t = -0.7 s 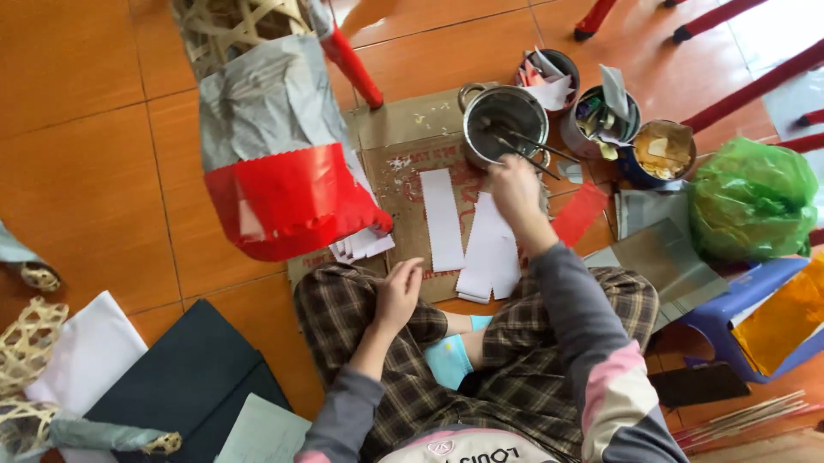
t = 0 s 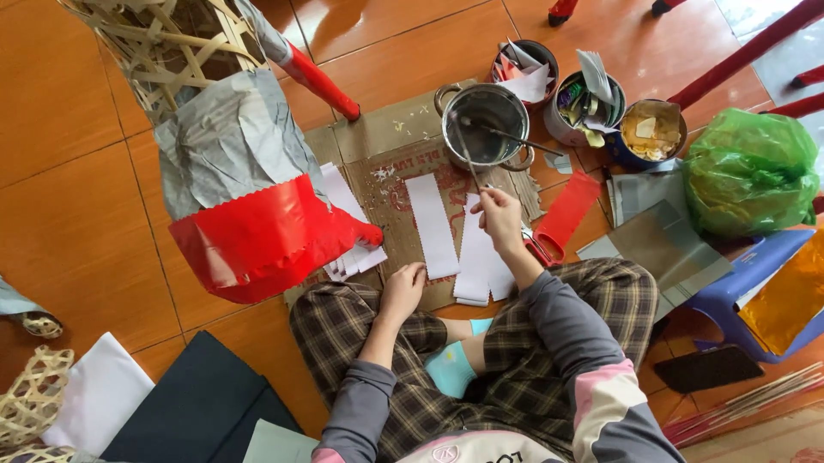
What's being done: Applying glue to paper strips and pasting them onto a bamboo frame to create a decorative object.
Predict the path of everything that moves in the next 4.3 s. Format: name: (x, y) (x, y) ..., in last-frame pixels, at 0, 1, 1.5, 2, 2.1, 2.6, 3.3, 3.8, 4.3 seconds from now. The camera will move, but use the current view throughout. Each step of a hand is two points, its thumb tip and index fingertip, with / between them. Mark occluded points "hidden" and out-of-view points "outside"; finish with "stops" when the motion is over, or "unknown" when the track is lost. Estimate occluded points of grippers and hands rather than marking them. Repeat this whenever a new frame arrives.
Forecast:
thin wooden glue brush: (472, 167) (478, 210) (420, 208) (470, 277) (463, 288) (468, 261) (433, 206) (425, 198) (435, 195)
left hand: (423, 271)/(425, 266) (432, 291)/(432, 265) (432, 288)/(430, 263) (421, 283)/(428, 267) (420, 284)/(429, 267) (438, 296)/(434, 272) stops
right hand: (484, 195)/(477, 189) (486, 217)/(473, 210) (448, 229)/(430, 220) (505, 299)/(488, 293) (504, 309)/(484, 303) (505, 291)/(487, 275) (453, 232)/(449, 226) (453, 222)/(437, 209) (457, 222)/(450, 212)

